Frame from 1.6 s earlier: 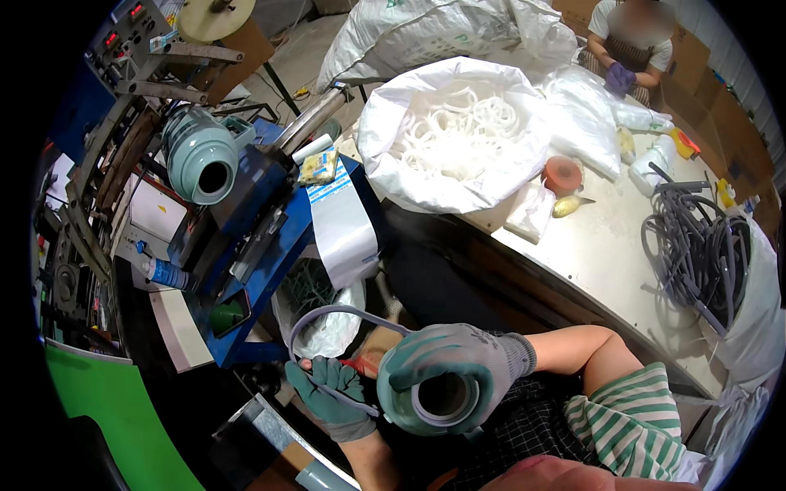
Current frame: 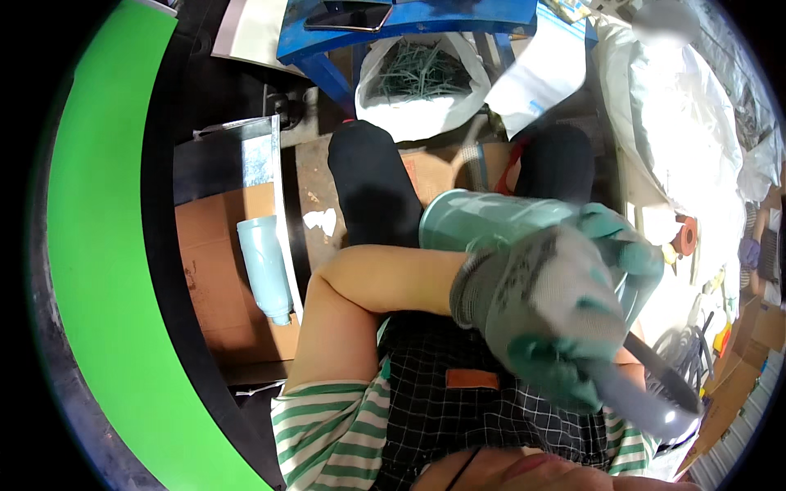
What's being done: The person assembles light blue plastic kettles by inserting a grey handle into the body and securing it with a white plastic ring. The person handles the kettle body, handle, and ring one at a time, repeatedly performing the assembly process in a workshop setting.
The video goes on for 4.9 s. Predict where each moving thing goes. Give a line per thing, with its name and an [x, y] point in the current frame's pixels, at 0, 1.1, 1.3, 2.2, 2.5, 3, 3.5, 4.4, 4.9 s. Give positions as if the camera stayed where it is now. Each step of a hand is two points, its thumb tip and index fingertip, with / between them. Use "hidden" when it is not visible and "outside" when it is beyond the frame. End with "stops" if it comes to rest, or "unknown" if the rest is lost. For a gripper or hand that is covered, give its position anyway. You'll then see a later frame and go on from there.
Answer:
light blue kettle body: [504, 233] [536, 297] [526, 302] [541, 283] [604, 285] [595, 273] [721, 212] [783, 265] [783, 265]
grey plastic handle: [657, 411] [527, 123] [645, 118] [549, 124] [555, 126] [493, 150] hidden [755, 326] [755, 326]
light blue kettle body: [264, 268] [264, 268] [264, 268] [264, 268] [264, 268] [264, 268] [264, 268] [212, 228] [516, 169]
left hand: [584, 368]/[584, 319] [502, 148]/[514, 149] [538, 210]/[540, 177] [440, 283]/[419, 181] [490, 357]/[522, 287] [478, 294]/[456, 194] [306, 177]/[288, 164] [255, 245]/[234, 236] [383, 215]/[373, 170]
right hand: [556, 334]/[596, 243] [549, 331]/[579, 260] [564, 312]/[584, 273] [548, 158]/[524, 120] [538, 169]/[526, 128] [594, 195]/[596, 115] [713, 292]/[718, 279] [532, 188]/[532, 154] [653, 209]/[633, 138]

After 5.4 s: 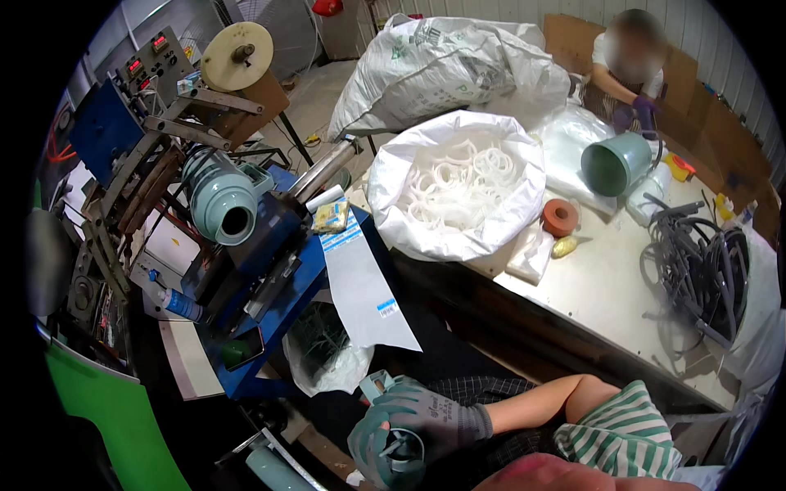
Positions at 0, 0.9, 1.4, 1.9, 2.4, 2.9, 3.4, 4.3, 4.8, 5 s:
light blue kettle body: [391, 436] [387, 432] [392, 421] [390, 417] [305, 387] [390, 408] [392, 408] [381, 427] [381, 403] [381, 395]
white plastic ring: hidden hidden hidden hidden hidden hidden [493, 181] [345, 408] hidden hidden
left hand: [388, 435]/[355, 418] [405, 440]/[378, 428] [408, 445]/[388, 435] [422, 461]/[412, 440] [361, 410]/[291, 406] [421, 428]/[363, 395] [415, 421]/[363, 399] [389, 426]/[363, 422] [399, 433]/[353, 419] [387, 444]/[355, 424]
right hand: [406, 458]/[372, 420] [389, 442]/[359, 416] [391, 450]/[362, 421] [410, 452]/[372, 419] [331, 406]/[292, 380] [435, 389]/[422, 374] [479, 178]/[486, 174] [383, 424]/[370, 416] [403, 444]/[381, 435] [394, 444]/[377, 436]

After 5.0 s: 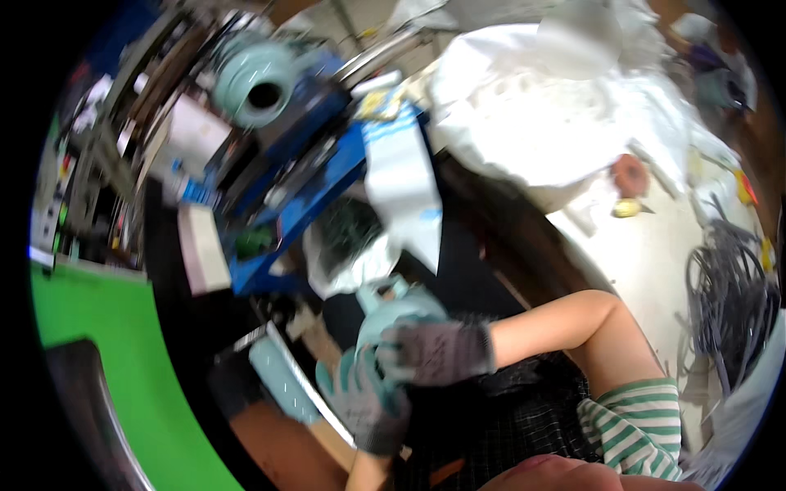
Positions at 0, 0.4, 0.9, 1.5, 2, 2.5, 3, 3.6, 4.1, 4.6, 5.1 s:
light blue kettle body: [399, 322] [396, 323] [397, 333] [418, 350] [418, 350] [441, 313] [417, 285] [417, 283] [473, 104] [227, 140] [246, 97]
light blue kettle body: [255, 80] [255, 80] [255, 80] [255, 80] hidden hidden hidden hidden [240, 80] [398, 381] [418, 367]
white label backing strip: [400, 184] [400, 184] [400, 184] [396, 180] [398, 195] [374, 202] stops
blue and white barcode sticker: [431, 217] [431, 217] [431, 217] [431, 217] [392, 256] [530, 331] [377, 294] [409, 244] hidden hidden hidden
left hand: [395, 382]/[365, 353] [367, 370]/[345, 355] [371, 365]/[359, 351] [394, 276]/[383, 247] [380, 272]/[371, 266] [499, 348]/[487, 340] [363, 306]/[366, 300] [370, 301]/[322, 286] [317, 129]/[278, 106] [427, 396]/[415, 387] [435, 415]/[431, 414]
right hand: [401, 383]/[385, 369] [388, 376]/[378, 362] [426, 369]/[413, 340] [430, 226]/[424, 213] [468, 237]/[465, 213] [548, 395]/[530, 339] [534, 337]/[535, 266] [538, 347]/[543, 264] [617, 199]/[605, 146] [335, 149]/[331, 102] [304, 113]/[305, 109]

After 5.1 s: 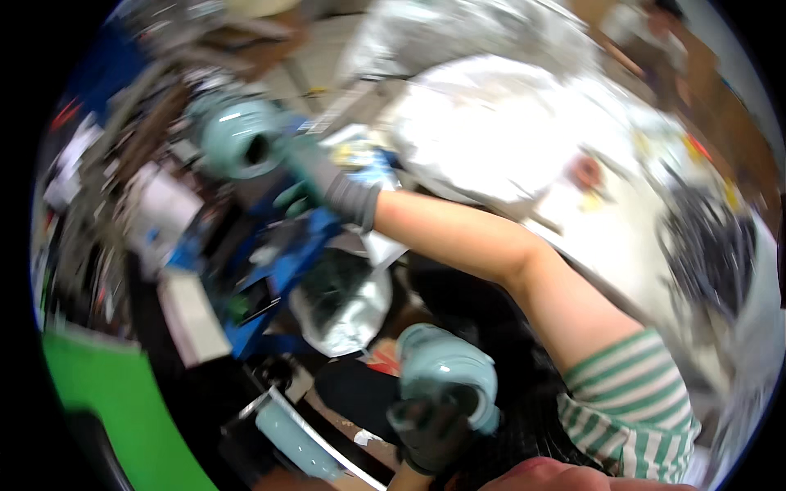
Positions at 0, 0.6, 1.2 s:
light blue kettle body: [445, 374] [478, 354] [470, 356]
grey plastic handle: hidden [691, 279] [473, 246]
left hand: [468, 422]/[465, 421] [464, 396]/[450, 397] [436, 372]/[421, 345]
right hand: [292, 152]/[288, 150] [672, 279]/[684, 283] [498, 340]/[491, 318]

